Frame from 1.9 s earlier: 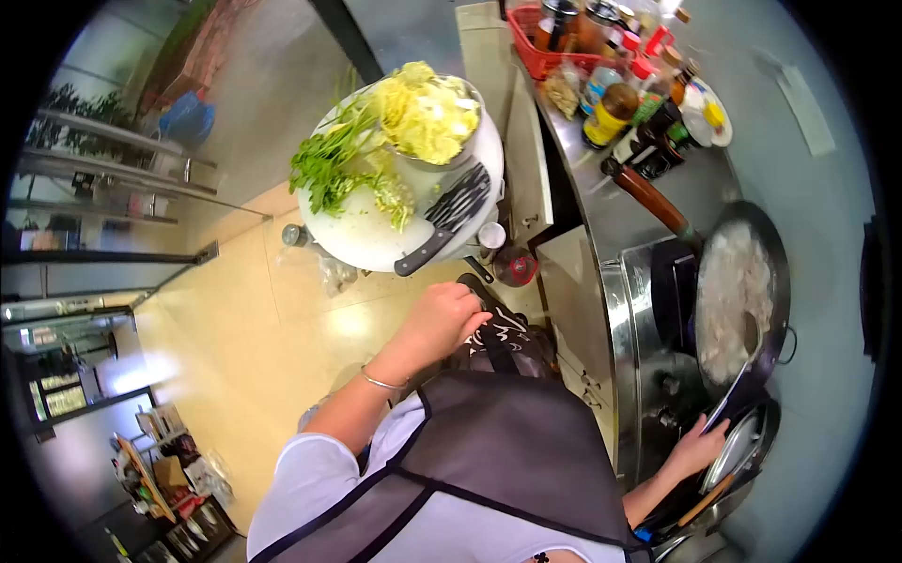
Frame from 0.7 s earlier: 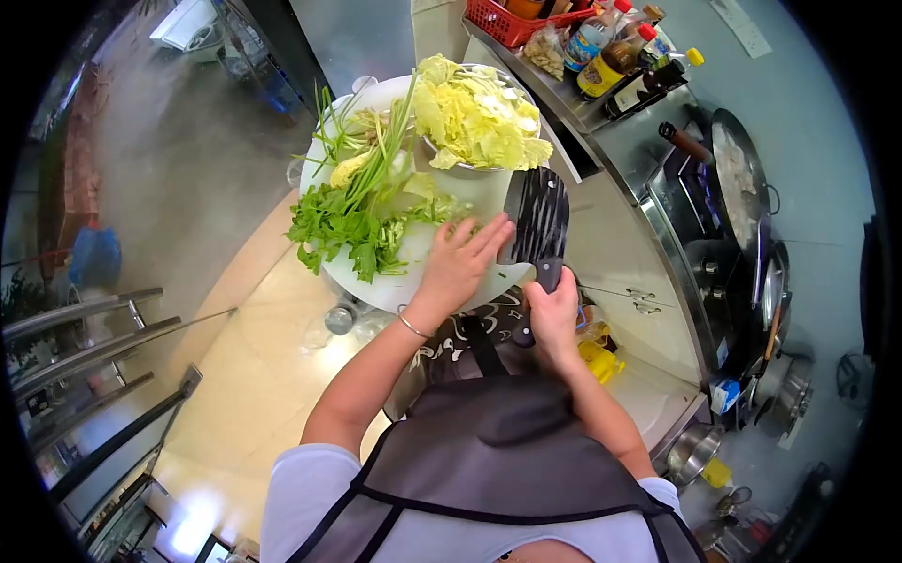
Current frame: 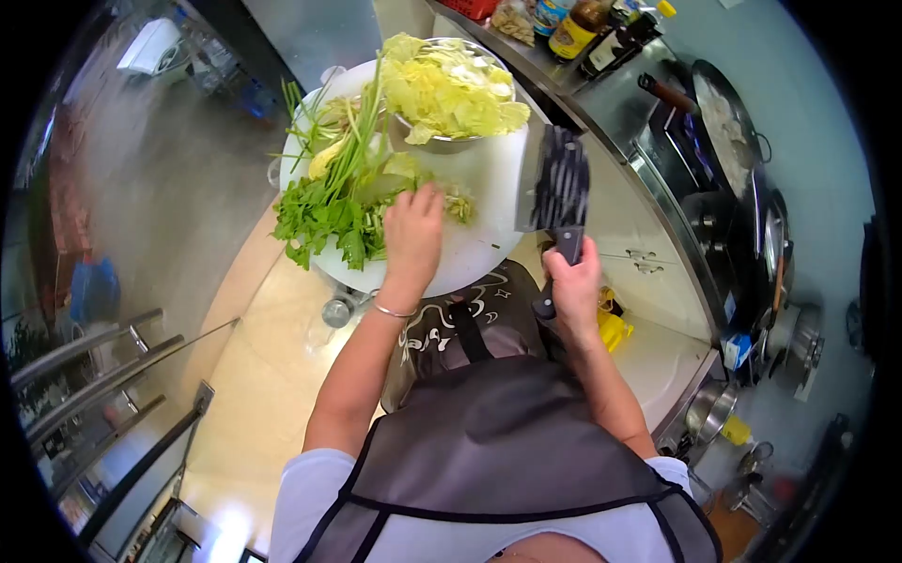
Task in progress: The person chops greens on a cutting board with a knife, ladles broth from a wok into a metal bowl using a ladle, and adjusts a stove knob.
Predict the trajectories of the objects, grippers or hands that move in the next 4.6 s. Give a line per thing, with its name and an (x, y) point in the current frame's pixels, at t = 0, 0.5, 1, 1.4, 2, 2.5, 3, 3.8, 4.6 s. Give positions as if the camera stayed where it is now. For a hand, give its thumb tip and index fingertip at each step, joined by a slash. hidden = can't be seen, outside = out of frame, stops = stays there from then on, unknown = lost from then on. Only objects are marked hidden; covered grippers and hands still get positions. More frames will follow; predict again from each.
black patterned cleaver: (560, 197) (590, 218) (569, 195) (560, 154) (525, 149) (507, 159) stops
metal bowl of napa cabbage: (452, 91) (452, 91) (452, 91) (435, 81) (420, 75) stops
large bunch of leafy celery: (335, 194) (335, 194) (335, 194) (335, 194) (335, 194) (313, 198) (320, 175) (342, 179) (335, 187)
left hand: (434, 218)/(439, 193) (468, 242)/(469, 233) (461, 125)/(457, 112) (436, 121)/(431, 105) (393, 145)/(371, 151) (373, 132)/(350, 141) (332, 144)/(341, 149) (352, 134)/(367, 132) (347, 128)/(354, 123)
right hand: (550, 252)/(558, 241) (582, 268)/(592, 259) (572, 249)/(579, 233) (579, 200)/(582, 170) (564, 194)/(552, 163) (523, 203)/(522, 174) (414, 171)/(414, 152) (368, 114)/(376, 129) (361, 118)/(361, 113)

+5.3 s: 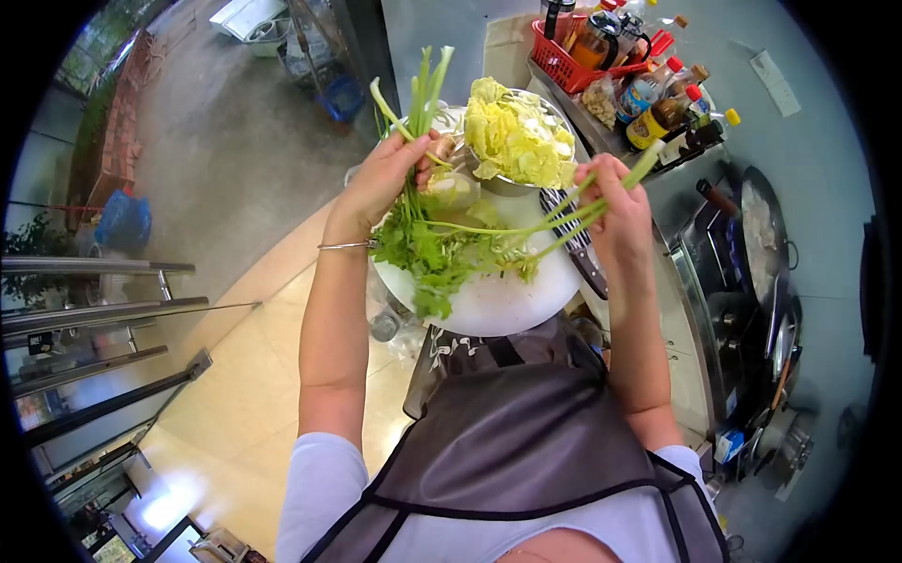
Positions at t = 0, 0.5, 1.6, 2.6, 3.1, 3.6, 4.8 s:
black patterned cleaver: (572, 236) (572, 236) (572, 236) (572, 236) (582, 229) (636, 241) (599, 231)
large bunch of leafy celery: (413, 197) (408, 176) (423, 233) stops
small sprig of celery stalks: (550, 225) (636, 309) (599, 306) (402, 304) (403, 325) (485, 317) (546, 262)
left hand: (427, 137)/(437, 139) (418, 142)/(432, 126) (602, 290)/(603, 298) (392, 317)/(407, 316) (405, 346)/(406, 309) (480, 347)/(477, 315) (558, 262)/(553, 247)
right hand: (600, 157)/(585, 170) (783, 247)/(766, 226) (621, 254)/(604, 238) (501, 267)/(514, 231) (579, 268)/(582, 244) (628, 271)/(633, 271) (613, 262)/(618, 248)

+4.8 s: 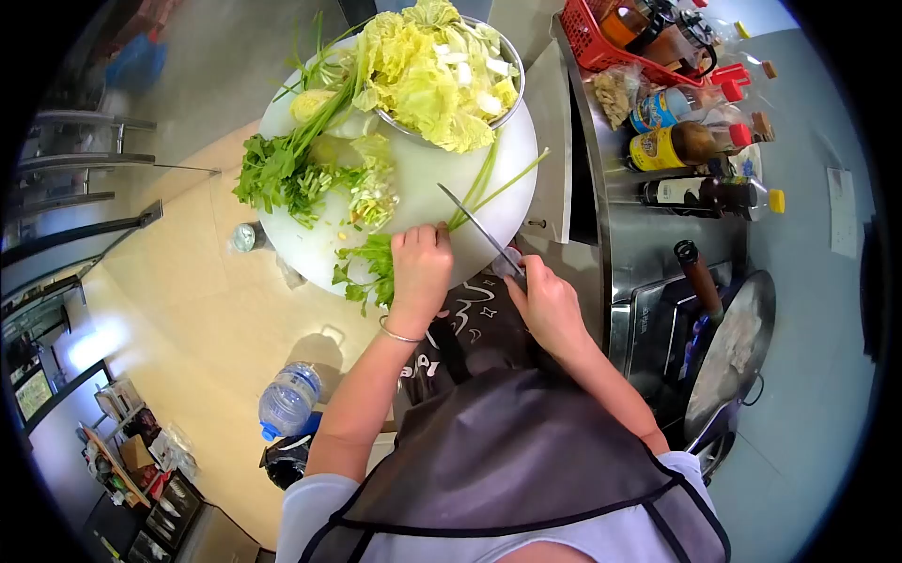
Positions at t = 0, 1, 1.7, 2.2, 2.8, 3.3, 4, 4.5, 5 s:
black patterned cleaver: (482, 231) (706, 269) (634, 253) (646, 263) (539, 226) (537, 250) (507, 233) (497, 239) (491, 247)
small sprig of celery stalks: (423, 239) (448, 205) (423, 228) (415, 234) (410, 235) stops
left hand: (440, 246)/(442, 226) (473, 215)/(481, 190) (486, 213)/(484, 198) (471, 211)/(479, 201) (465, 216)/(471, 201) (463, 218)/(471, 211) stops
right hand: (508, 280)/(524, 266) (579, 300)/(593, 285) (528, 253)/(543, 241) (536, 249)/(546, 243) (521, 241)/(530, 245) (529, 264)/(534, 261) (516, 238)/(526, 241) (519, 247)/(524, 248) (516, 254)/(522, 255)

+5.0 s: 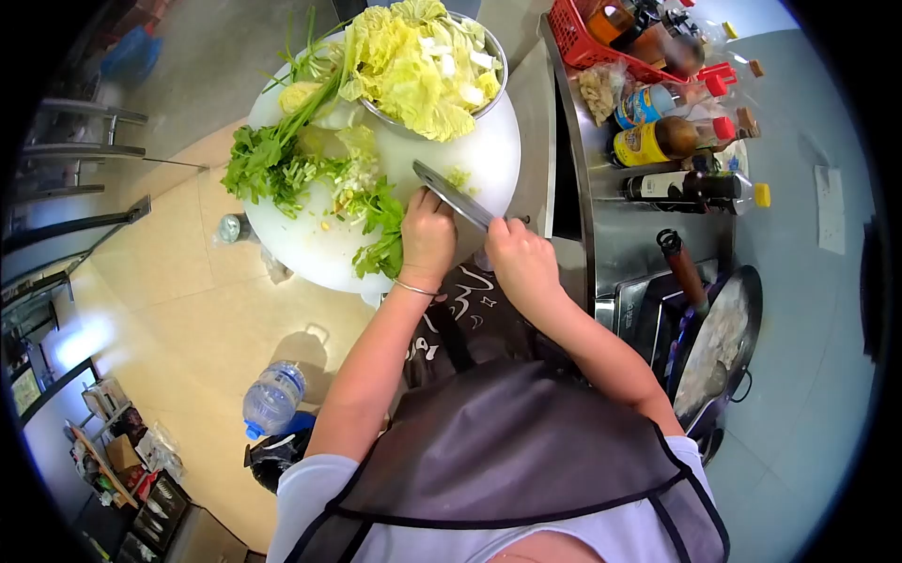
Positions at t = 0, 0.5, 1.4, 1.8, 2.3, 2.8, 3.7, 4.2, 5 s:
left hand: (444, 212)/(449, 202) (443, 210)/(447, 201) (436, 212)/(444, 200) (436, 215)/(443, 206) (436, 215)/(442, 207) (436, 218)/(442, 206) (432, 221)/(436, 209) (436, 215)/(439, 205) (429, 218)/(432, 210)

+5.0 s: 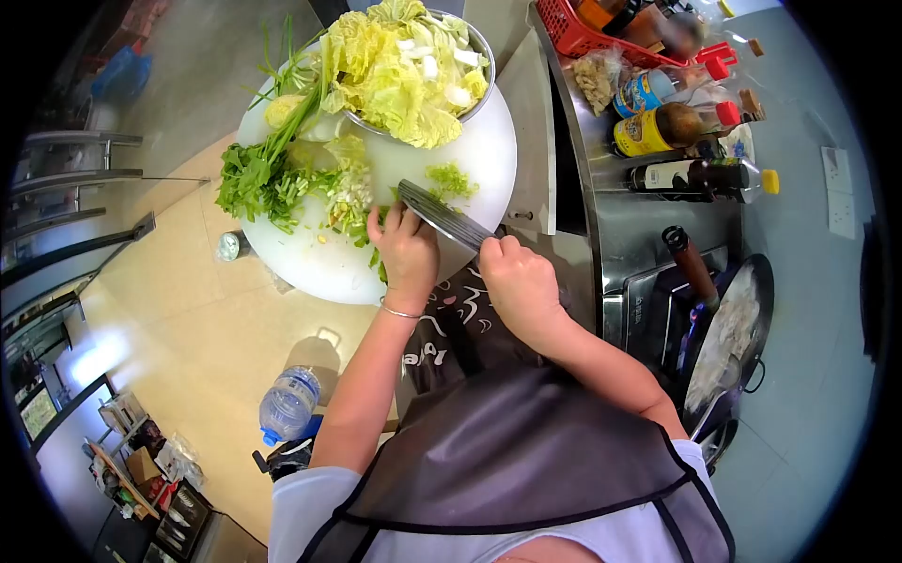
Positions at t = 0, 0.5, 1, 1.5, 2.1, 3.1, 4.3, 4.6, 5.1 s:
black patterned cleaver: (448, 218) (452, 224) (442, 214) (495, 224) (504, 218) (480, 229) (518, 216) (527, 213) (533, 216)
left hand: (425, 225)/(427, 217) (426, 228)/(431, 218) (424, 233)/(429, 225) (421, 223)/(422, 217) (406, 241)/(407, 239) (435, 232)/(424, 221) (456, 185)/(457, 176) (458, 184)/(457, 174) (450, 188)/(448, 182)
right hand: (495, 262)/(498, 260) (496, 268)/(504, 269) (486, 259)/(491, 257) (523, 271)/(534, 271) (529, 266)/(538, 260) (513, 276)/(521, 270) unknown

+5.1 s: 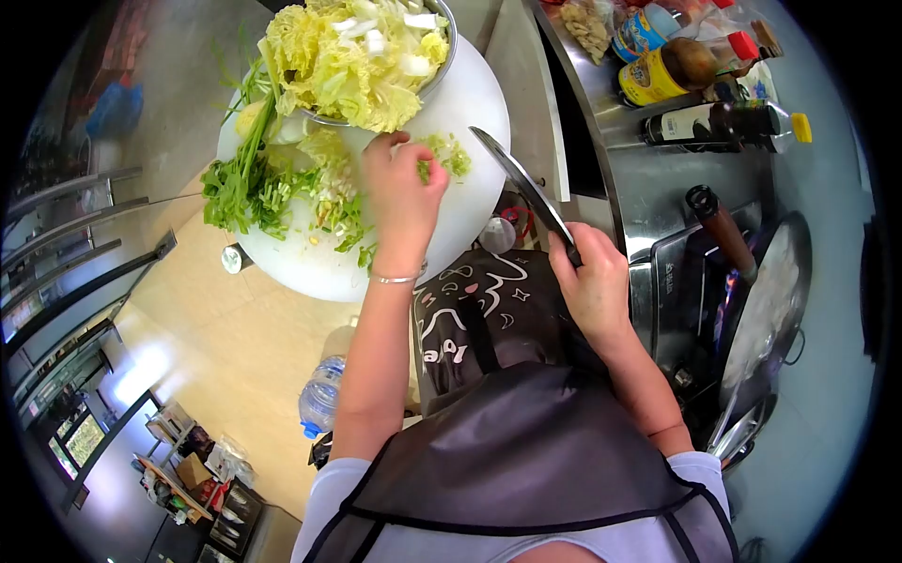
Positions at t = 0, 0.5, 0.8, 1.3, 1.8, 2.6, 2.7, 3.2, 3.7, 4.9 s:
black patterned cleaver: (528, 187) (530, 190) (530, 192) (533, 194) (535, 197) (511, 190) (510, 191) (533, 241) (588, 255) (451, 201)
small sprig of celery stalks: (389, 227) (389, 227) (389, 227) (389, 227) (389, 227) (389, 227) (389, 227) (389, 227) (404, 206) (405, 211)
left hand: (434, 167)/(429, 161) (435, 157)/(430, 149) (438, 154)/(429, 149) (445, 159)/(445, 147) (365, 254)/(362, 246) outside (309, 548)/(296, 548) (385, 254)/(380, 241) (448, 174)/(446, 168) (392, 193)/(389, 184)

